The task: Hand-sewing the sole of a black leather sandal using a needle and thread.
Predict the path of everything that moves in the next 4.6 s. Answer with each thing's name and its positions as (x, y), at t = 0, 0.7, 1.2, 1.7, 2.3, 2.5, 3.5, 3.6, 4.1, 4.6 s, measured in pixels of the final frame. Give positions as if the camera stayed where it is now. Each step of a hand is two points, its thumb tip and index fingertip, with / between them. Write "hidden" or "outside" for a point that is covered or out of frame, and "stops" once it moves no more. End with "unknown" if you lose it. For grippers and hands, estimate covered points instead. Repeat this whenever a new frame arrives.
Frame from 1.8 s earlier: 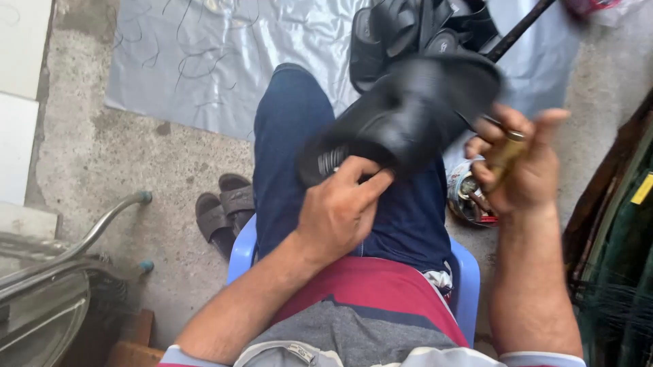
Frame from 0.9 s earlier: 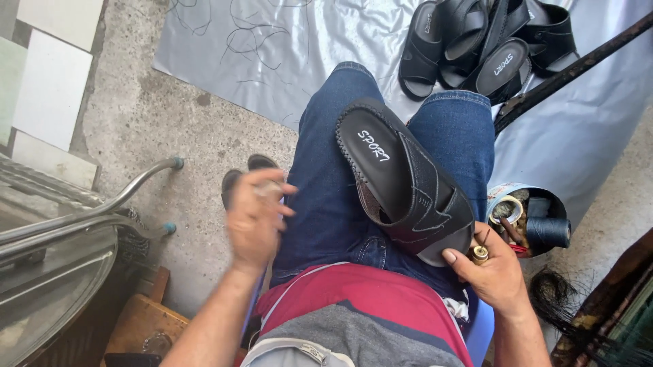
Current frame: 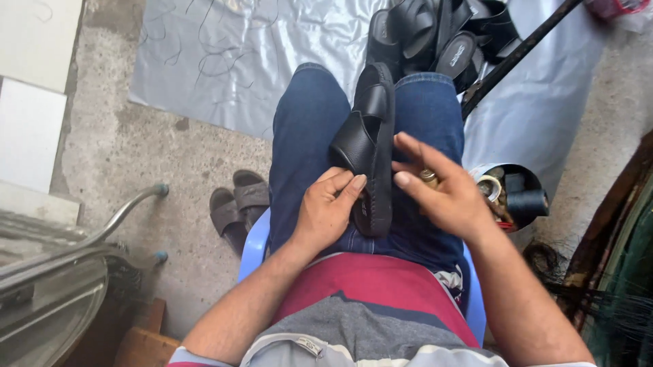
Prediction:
brass-handled sewing awl: (426, 177) (431, 189) (386, 186) (384, 185) hidden hidden hidden hidden hidden hidden
black sewing thread: hidden hidden hidden hidden hidden hidden (366, 197) (359, 187) (380, 188) (403, 189)
left hand: (362, 179)/(367, 183) (360, 194)/(360, 189) (365, 195)/(364, 193) (365, 196)/(362, 194) (375, 197)/(371, 199) (376, 197)/(373, 198) (353, 197)/(357, 188) (352, 195)/(353, 185) (363, 202)/(375, 180) (388, 197)/(390, 181)
right hand: (398, 179)/(401, 133) (408, 200)/(405, 169) (405, 192)/(389, 184) (409, 192)/(386, 183) (408, 196)/(384, 183) (400, 196)/(386, 184) (397, 193)/(389, 188) (398, 194)/(390, 188) (417, 210)/(392, 185) (435, 213)/(412, 166)

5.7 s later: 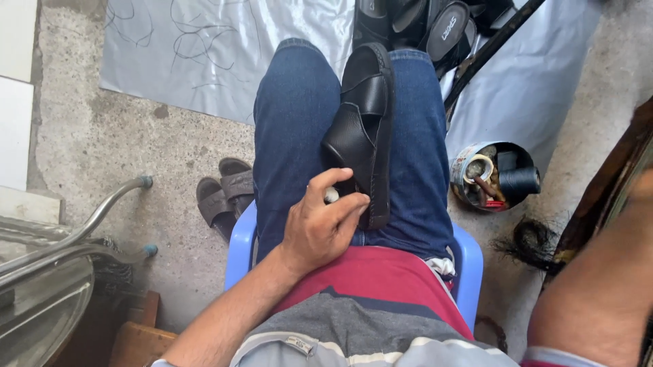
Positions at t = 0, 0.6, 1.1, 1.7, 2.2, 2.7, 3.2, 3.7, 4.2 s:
brass-handled sewing awl: hidden (404, 177) (418, 184) (426, 204) (378, 176) (376, 173) hidden hidden hidden
left hand: (361, 203)/(364, 199) (341, 235)/(351, 236) (355, 196)/(351, 179) (244, 196)/(259, 221) (360, 199)/(347, 182) (359, 188)/(352, 196) (359, 187)/(353, 197) (368, 190)/(363, 197) (378, 202)/(379, 200)
right hand: (620, 154)/(606, 130) (381, 169)/(377, 162) (391, 175)/(386, 168) (411, 212)/(401, 191) (402, 185)/(378, 172) (404, 178)/(377, 167) (405, 180)/(376, 167) (396, 188)/(379, 168) (407, 181)/(391, 173)

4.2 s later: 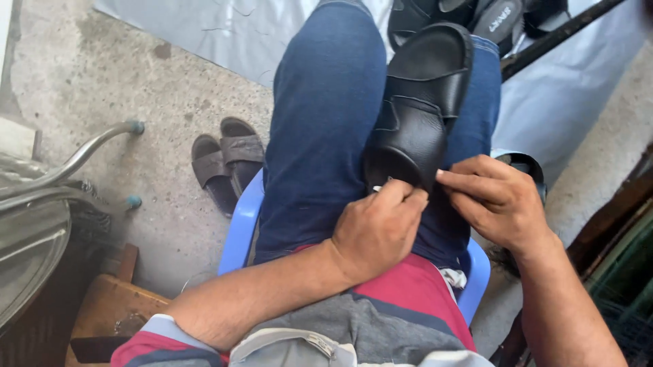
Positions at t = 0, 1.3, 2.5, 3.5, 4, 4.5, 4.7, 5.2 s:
brass-handled sewing awl: hidden hidden hidden (489, 203) (435, 194) (452, 192) (459, 192) (477, 191)
black sewing thread: hidden (392, 182) (452, 187) (432, 191) (423, 192) (430, 185) (433, 183) (440, 176)
left hand: (420, 206)/(422, 204) (387, 190)/(395, 183) (440, 199)/(441, 178) (440, 186)/(443, 178) (418, 205)/(421, 205) (401, 205)/(407, 200) (388, 194)/(387, 175) (330, 184)/(351, 175)
right hand: (452, 188)/(438, 177) (444, 189)/(427, 171) (502, 218)/(467, 182) (449, 218)/(448, 161) (437, 197)/(444, 191) unknown

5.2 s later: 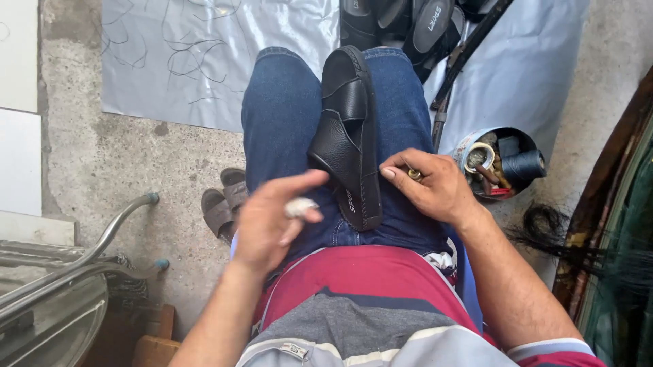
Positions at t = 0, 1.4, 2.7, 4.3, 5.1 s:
brass-handled sewing awl: (413, 173) (362, 173) hidden (388, 168) (414, 181)
left hand: (281, 200)/(294, 188) (351, 188)/(346, 190) (313, 216)/(319, 211) (357, 192)/(359, 187) (354, 198)/(357, 194)
right hand: (384, 168)/(381, 165) (390, 177)/(367, 171) (380, 181)/(374, 177) (383, 173)/(384, 168) (649, 106)/outside

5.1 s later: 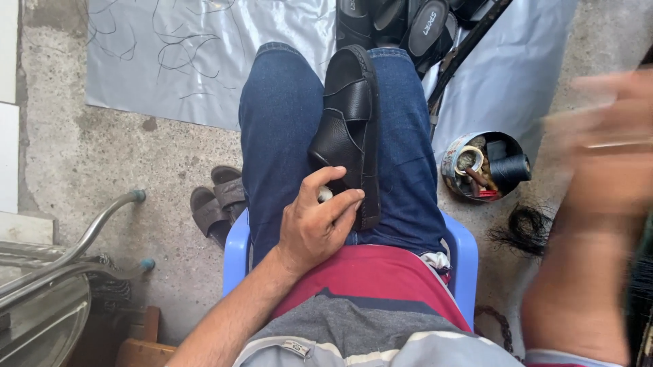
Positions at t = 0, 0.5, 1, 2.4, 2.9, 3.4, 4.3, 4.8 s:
brass-handled sewing awl: (415, 183) (429, 192) hidden (428, 186) (392, 168) (401, 173) (372, 172) (371, 173)
left hand: (356, 199)/(360, 195) (356, 203)/(360, 197) (340, 208)/(337, 197) (322, 215)/(338, 208) (341, 207)/(330, 177) (351, 190)/(346, 188) (355, 190)/(346, 203) (356, 190)/(346, 202)
right hand: (631, 118)/(636, 97) (405, 210)/(395, 165) (642, 151)/(633, 157) (400, 184)/(393, 180) (389, 186)/(387, 164) (383, 183)/(385, 172) (397, 176)/(371, 166) (397, 177)/(370, 167)

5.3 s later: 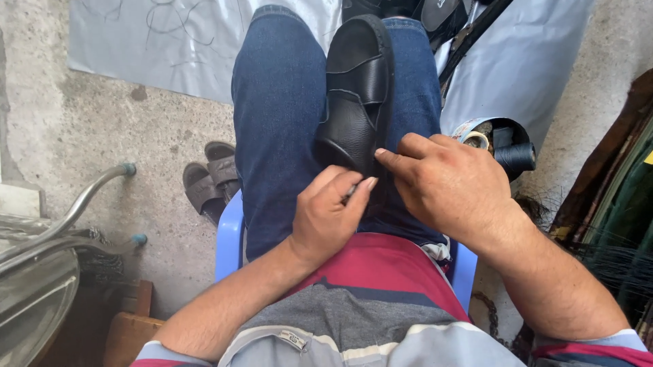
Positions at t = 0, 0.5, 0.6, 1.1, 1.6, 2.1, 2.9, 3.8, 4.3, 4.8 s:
black sewing thread: hidden hidden hidden hidden hidden (352, 170) (384, 160) (385, 170) hidden hidden
left hand: (369, 181)/(364, 185) (373, 182)/(372, 181) (380, 183)/(377, 189) (375, 193)/(386, 172) (320, 207)/(324, 208) (350, 182)/(351, 172) (348, 179)/(371, 148) (372, 183)/(375, 179) (367, 187)/(371, 184) (343, 189)/(335, 166)
right hand: (394, 171)/(381, 150) (396, 159)/(385, 153) (397, 158)/(390, 154) (403, 159)/(396, 151) (398, 161)/(382, 150) (395, 161)/(383, 151) (433, 172)/(393, 148) (392, 172)/(393, 169) (519, 162)/(518, 162) (407, 169)/(406, 147)

